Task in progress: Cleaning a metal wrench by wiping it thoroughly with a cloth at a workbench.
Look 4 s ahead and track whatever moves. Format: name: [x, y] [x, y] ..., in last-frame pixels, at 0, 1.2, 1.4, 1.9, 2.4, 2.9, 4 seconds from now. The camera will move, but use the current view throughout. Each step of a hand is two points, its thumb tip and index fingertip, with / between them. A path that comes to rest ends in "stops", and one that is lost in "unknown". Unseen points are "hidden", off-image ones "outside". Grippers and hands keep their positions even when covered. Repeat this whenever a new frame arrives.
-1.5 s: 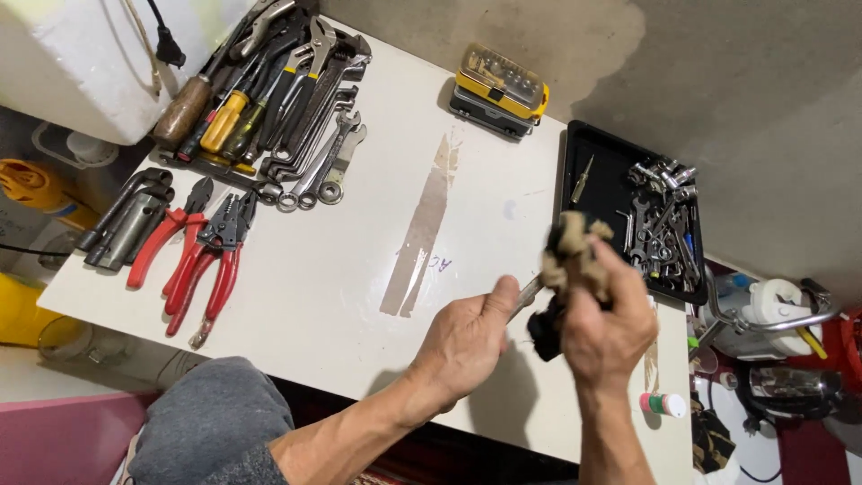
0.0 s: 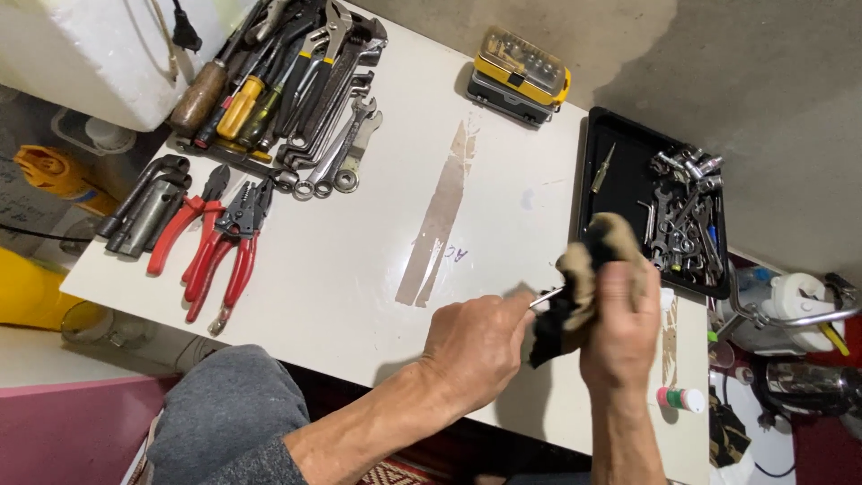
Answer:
metal combination wrench: [544, 299] [556, 301] [562, 303] [562, 287] [559, 290] [489, 312] [383, 182]
black and tan cloth: [586, 276] [613, 293] [616, 275] [634, 285] [609, 284] [527, 327] [550, 348]
left hand: [529, 316]/[527, 306] [536, 320]/[523, 354] [545, 314]/[560, 338] [533, 288]/[546, 333] [541, 308]/[534, 338] [487, 325]/[492, 300] [401, 183]/[400, 191]
right hand: [614, 262]/[599, 222] [664, 266]/[638, 241] [621, 285]/[638, 253] [693, 267]/[665, 239] [619, 264]/[630, 246] [509, 328]/[522, 270] [523, 347]/[526, 322]

